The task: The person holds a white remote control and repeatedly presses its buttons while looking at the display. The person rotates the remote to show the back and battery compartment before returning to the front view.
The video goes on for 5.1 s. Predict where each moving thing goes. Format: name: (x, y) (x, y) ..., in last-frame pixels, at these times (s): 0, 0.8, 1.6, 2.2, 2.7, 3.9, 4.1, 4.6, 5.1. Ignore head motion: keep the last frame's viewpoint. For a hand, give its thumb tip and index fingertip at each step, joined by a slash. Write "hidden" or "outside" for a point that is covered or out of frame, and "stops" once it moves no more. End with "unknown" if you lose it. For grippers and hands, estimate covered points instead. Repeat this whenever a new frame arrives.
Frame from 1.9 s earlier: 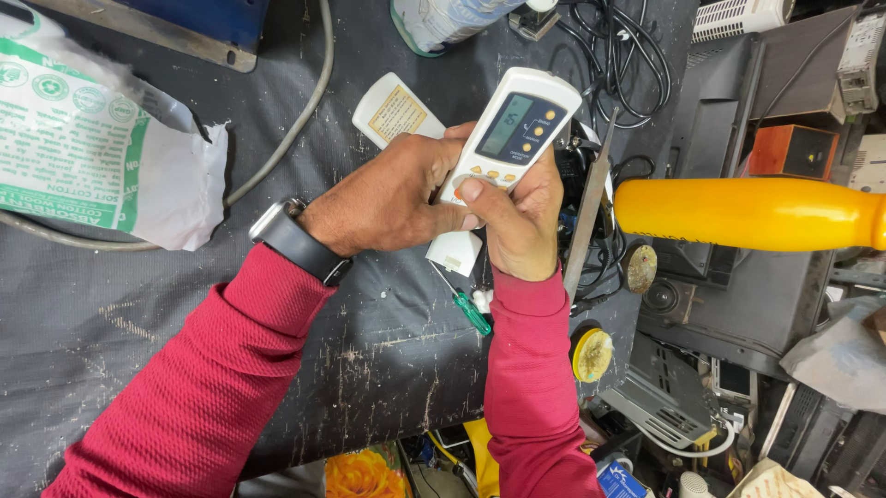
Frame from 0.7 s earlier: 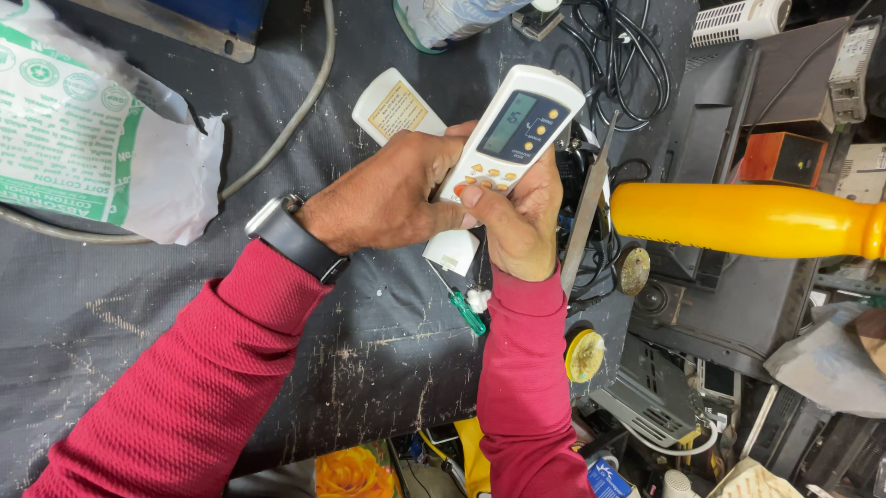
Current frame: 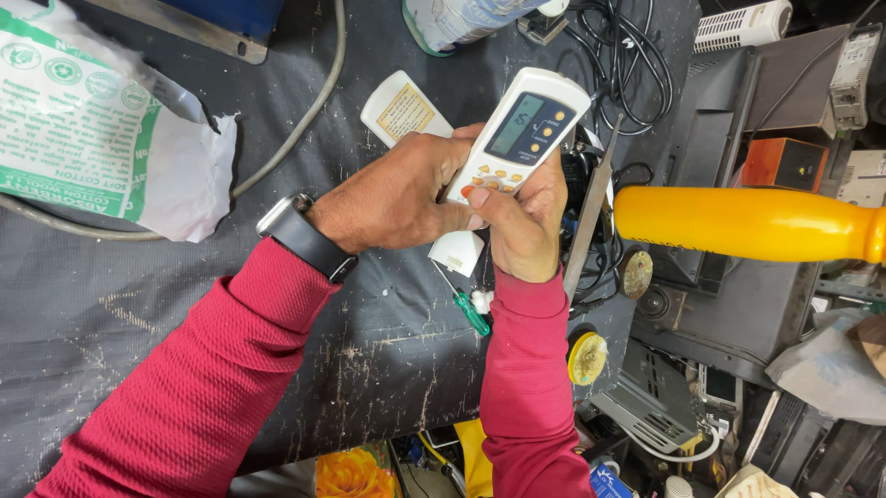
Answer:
left hand: (483, 226)/(499, 181) (481, 228)/(497, 184) (478, 227)/(497, 180) (480, 228)/(498, 181) (482, 226)/(495, 186) (479, 228)/(496, 186) (480, 227)/(493, 187) stops
right hand: (477, 192)/(504, 121) (476, 186)/(500, 121) (473, 202)/(499, 116) (472, 197)/(501, 119) (477, 200)/(504, 120) (485, 185)/(503, 122) (487, 188)/(503, 118) (509, 200)/(503, 119) (516, 190)/(498, 116)

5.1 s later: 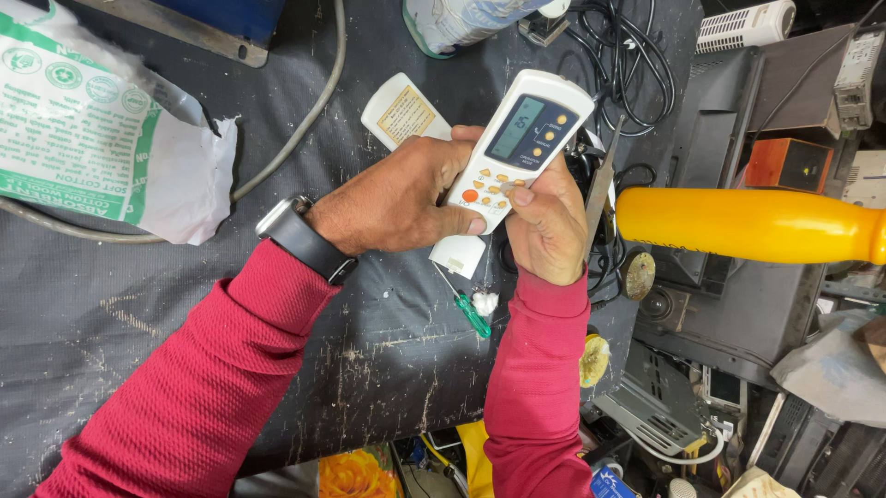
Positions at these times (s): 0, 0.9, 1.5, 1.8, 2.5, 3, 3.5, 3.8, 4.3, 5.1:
left hand: (481, 230)/(493, 193) (484, 231)/(498, 191) (483, 231)/(499, 189) (480, 233)/(495, 193) (486, 234)/(498, 184) (483, 232)/(495, 190) (482, 229)/(497, 188) (482, 225)/(504, 178) stops
right hand: (519, 193)/(501, 119) (506, 194)/(503, 113) (493, 215)/(501, 118) (503, 216)/(500, 119) (487, 212)/(499, 124) (487, 207)/(499, 128) (486, 207)/(498, 126) (470, 206)/(500, 125) (471, 200)/(499, 124) (474, 198)/(500, 125)

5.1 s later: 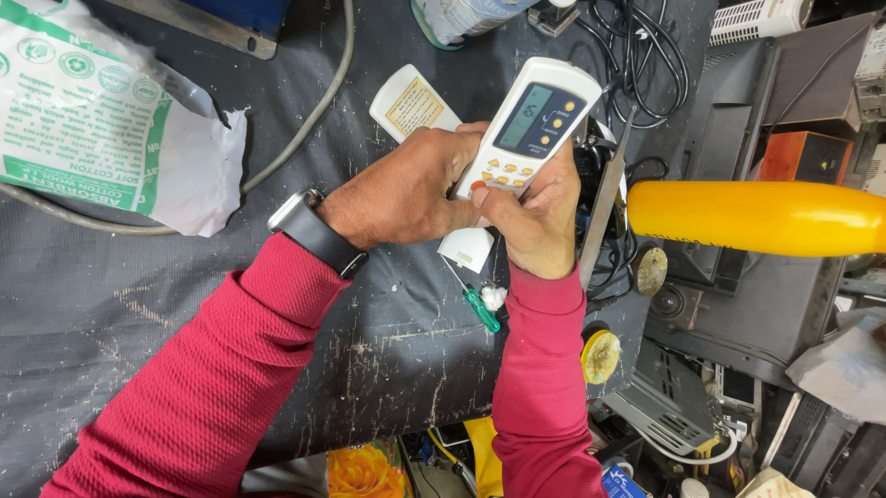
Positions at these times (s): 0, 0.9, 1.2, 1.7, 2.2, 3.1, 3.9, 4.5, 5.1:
right hand: (483, 192)/(509, 117) (488, 188)/(512, 117) (488, 189)/(510, 121) (491, 191)/(514, 120) (490, 184)/(512, 119) (497, 177)/(511, 127) (491, 167)/(512, 123) (486, 183)/(510, 121) (489, 203)/(510, 118)

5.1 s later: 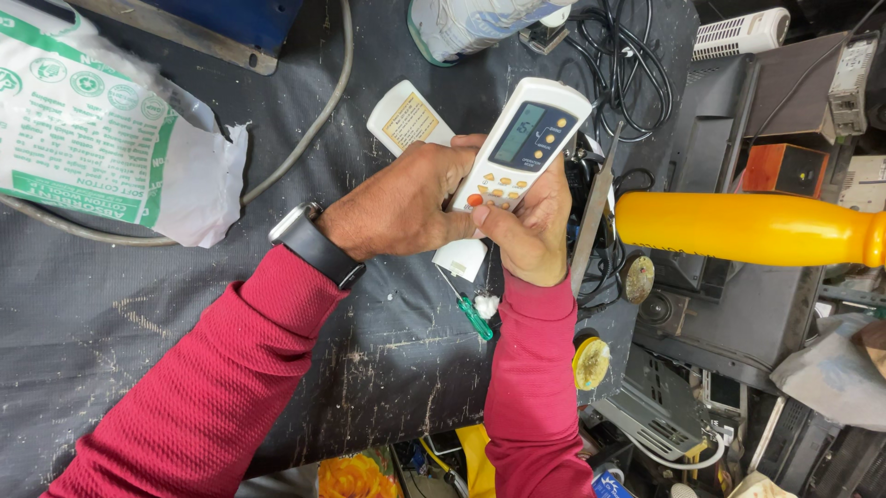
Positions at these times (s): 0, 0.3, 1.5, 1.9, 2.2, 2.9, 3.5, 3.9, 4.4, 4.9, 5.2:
right hand: (483, 211)/(505, 129) (481, 210)/(508, 129) (480, 208)/(503, 126) (474, 200)/(504, 130) (478, 207)/(505, 126) (495, 208)/(511, 125) (494, 200)/(508, 124) (490, 193)/(507, 125) (507, 200)/(502, 118) stops

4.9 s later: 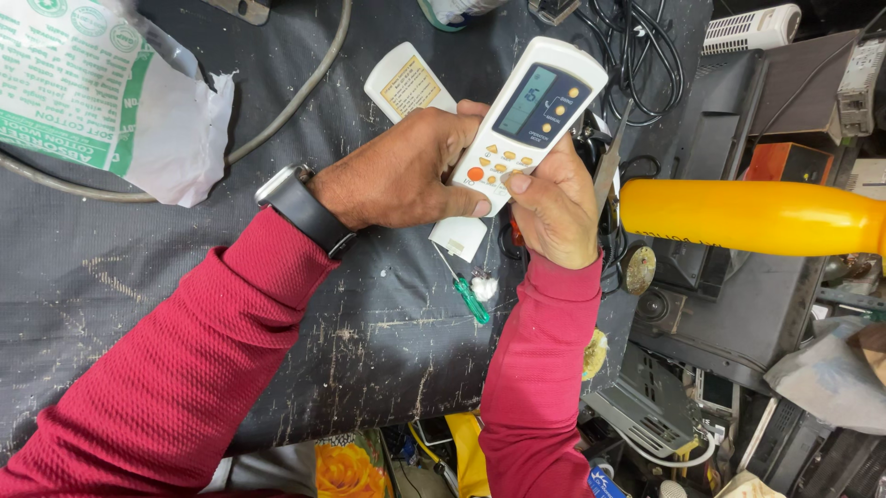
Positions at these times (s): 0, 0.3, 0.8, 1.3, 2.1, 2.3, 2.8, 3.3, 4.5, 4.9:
left hand: (489, 215)/(510, 165) (490, 215)/(509, 168) (490, 216)/(512, 167) (491, 220)/(515, 163) (493, 214)/(509, 165) (492, 216)/(515, 157) (495, 217)/(526, 150) (490, 217)/(514, 161) stops
right hand: (515, 175)/(510, 97) (514, 176)/(512, 94) (506, 189)/(513, 92) (528, 189)/(514, 94) (516, 170)/(516, 104) (510, 161)/(512, 110) (510, 161)/(512, 113) (517, 166)/(515, 103) (498, 162)/(510, 108) (494, 162)/(508, 113)

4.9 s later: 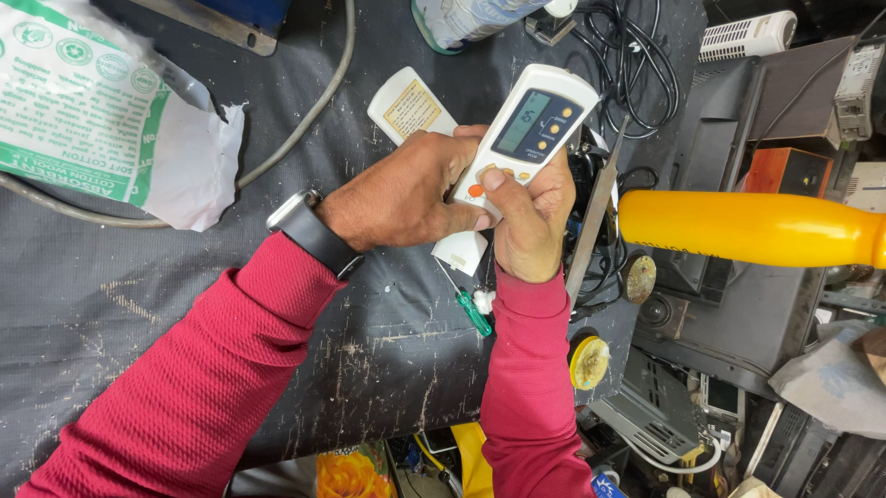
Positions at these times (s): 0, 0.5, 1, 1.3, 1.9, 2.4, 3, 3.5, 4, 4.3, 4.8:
left hand: (490, 228)/(516, 171) (487, 226)/(510, 172) (489, 226)/(512, 172) (490, 228)/(511, 173) (485, 227)/(513, 171) (485, 226)/(508, 175) (489, 230)/(497, 190) (493, 227)/(508, 180) stops
right hand: (491, 174)/(504, 126) (487, 191)/(503, 120) (482, 189)/(502, 124) (481, 182)/(502, 126) (481, 192)/(507, 120) (477, 190)/(507, 121) (542, 183)/(533, 105) (491, 189)/(519, 114) (490, 181)/(522, 119) (491, 182)/(520, 118) (491, 189)/(521, 120)

